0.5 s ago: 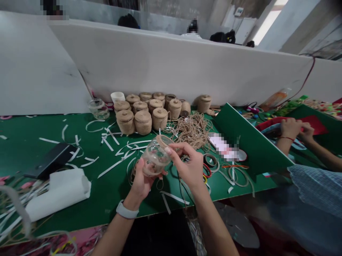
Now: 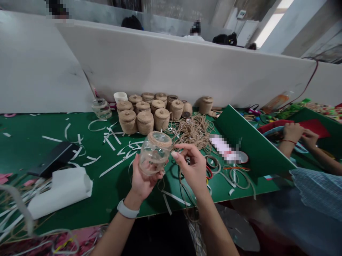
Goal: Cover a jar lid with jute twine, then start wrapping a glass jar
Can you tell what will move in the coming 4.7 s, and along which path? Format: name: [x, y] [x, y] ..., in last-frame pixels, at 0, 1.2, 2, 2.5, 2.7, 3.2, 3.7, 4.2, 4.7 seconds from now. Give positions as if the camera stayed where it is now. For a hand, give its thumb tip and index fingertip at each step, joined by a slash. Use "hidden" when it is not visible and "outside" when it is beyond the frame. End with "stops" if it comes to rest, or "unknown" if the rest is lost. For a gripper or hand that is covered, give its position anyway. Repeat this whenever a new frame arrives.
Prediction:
clear glass jar: [156, 153] [158, 154] [155, 154] [152, 147] [152, 149] [156, 151] [140, 146] [150, 151] [152, 152]
jute twine strand: [178, 173] [179, 176] [178, 178] [177, 178] [178, 176] [178, 173] [177, 174] [179, 160] [177, 181]
left hand: [140, 152]/[160, 153] [142, 154]/[162, 161] [143, 152]/[146, 146] [136, 149]/[143, 142] [136, 150]/[146, 143] [151, 157]/[151, 144] [132, 151]/[136, 142] [135, 148]/[148, 147] [139, 149]/[152, 149]
right hand: [173, 152]/[175, 148] [166, 151]/[166, 142] [167, 151]/[167, 145] [168, 154]/[166, 154] [168, 151]/[169, 150] [173, 147]/[171, 148] [176, 149]/[174, 153] [183, 151]/[183, 136] [168, 153]/[169, 162]

